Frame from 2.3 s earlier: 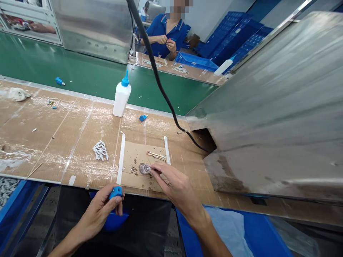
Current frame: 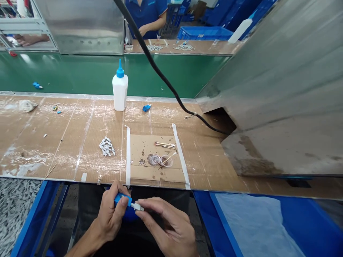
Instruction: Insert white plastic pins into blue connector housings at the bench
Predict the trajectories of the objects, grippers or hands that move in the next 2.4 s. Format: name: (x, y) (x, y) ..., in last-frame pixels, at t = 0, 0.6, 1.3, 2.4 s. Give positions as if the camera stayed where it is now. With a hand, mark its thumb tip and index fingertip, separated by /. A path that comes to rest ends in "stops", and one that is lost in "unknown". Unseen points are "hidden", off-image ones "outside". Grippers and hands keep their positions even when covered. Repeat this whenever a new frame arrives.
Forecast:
blue connector housing: (123, 200) (125, 212) (105, 176) (114, 194)
white plastic pin: (137, 206) (139, 218) (142, 190) (126, 202)
left hand: (124, 195)/(127, 199) (129, 202)/(129, 211) (107, 164)/(108, 176) (116, 189)/(111, 188)
right hand: (140, 211)/(138, 207) (141, 224)/(136, 218) (144, 195)/(139, 190) (127, 207)/(122, 206)

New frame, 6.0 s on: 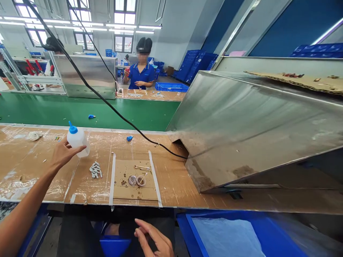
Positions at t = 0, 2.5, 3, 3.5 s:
white glue bottle with blue nozzle: (77, 141) (102, 139) (86, 141) (60, 149)
right hand: (139, 233)/(135, 222) (108, 144)/(116, 131) (82, 146)/(92, 131) (53, 156)/(65, 138)

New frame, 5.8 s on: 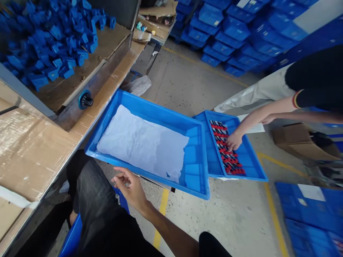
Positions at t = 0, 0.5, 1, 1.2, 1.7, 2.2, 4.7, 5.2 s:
right hand: (115, 177)/(112, 169) (160, 148)/(166, 142) (155, 156)/(160, 150) (153, 155)/(158, 149) (154, 154)/(160, 147) (145, 156)/(140, 154) unknown

